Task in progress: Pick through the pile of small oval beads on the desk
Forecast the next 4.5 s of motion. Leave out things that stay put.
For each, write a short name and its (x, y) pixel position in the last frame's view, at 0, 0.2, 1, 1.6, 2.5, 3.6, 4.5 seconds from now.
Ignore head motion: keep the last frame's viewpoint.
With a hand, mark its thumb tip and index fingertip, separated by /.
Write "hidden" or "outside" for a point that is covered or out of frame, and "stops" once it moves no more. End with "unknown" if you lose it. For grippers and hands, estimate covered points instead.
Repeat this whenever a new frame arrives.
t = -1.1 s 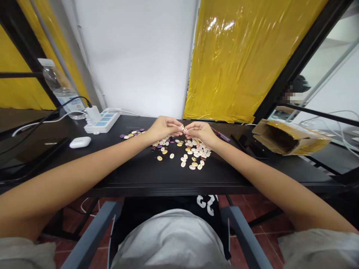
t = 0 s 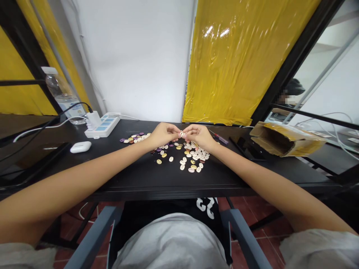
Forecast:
left hand: (182, 136)/(182, 135) (182, 137)/(182, 136) (181, 135)/(181, 134) (182, 140)/(181, 139) (163, 131)/(160, 136) (179, 147)/(182, 150) (181, 153)/(182, 152)
right hand: (182, 137)/(184, 134) (182, 138)/(185, 134) (181, 137)/(186, 133) (180, 140)/(186, 135) (182, 149)/(183, 150) (189, 151)/(190, 149) (187, 139)/(188, 138)

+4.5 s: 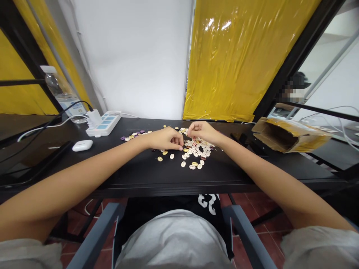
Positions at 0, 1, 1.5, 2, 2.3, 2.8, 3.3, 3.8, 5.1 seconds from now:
left hand: (181, 150)/(183, 149) (182, 145)/(191, 149) (185, 142)/(187, 147) (187, 140)/(192, 145) (190, 141)/(192, 144) (192, 144)/(193, 147) (194, 145)/(192, 149) (189, 129)/(189, 132) (190, 131)/(189, 134)
right hand: (187, 135)/(188, 134) (196, 143)/(192, 147) (199, 143)/(196, 148) (198, 143)/(194, 147) (199, 142)/(196, 146) (200, 136)/(193, 137) (199, 135)/(193, 135) (195, 132)/(193, 131) (193, 134)/(191, 134)

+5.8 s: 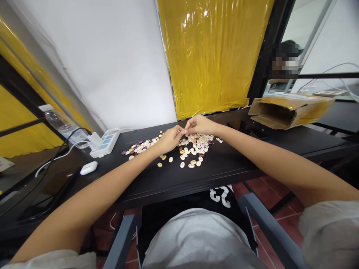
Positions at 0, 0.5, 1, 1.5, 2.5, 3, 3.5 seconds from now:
left hand: (183, 132)/(184, 135) (182, 130)/(182, 135) (180, 127)/(181, 129) (180, 125)/(179, 129) (174, 132)/(175, 128) (178, 126)/(176, 123) (179, 131)/(177, 124)
right hand: (186, 135)/(185, 134) (184, 132)/(183, 132) (182, 129)/(182, 128) stops

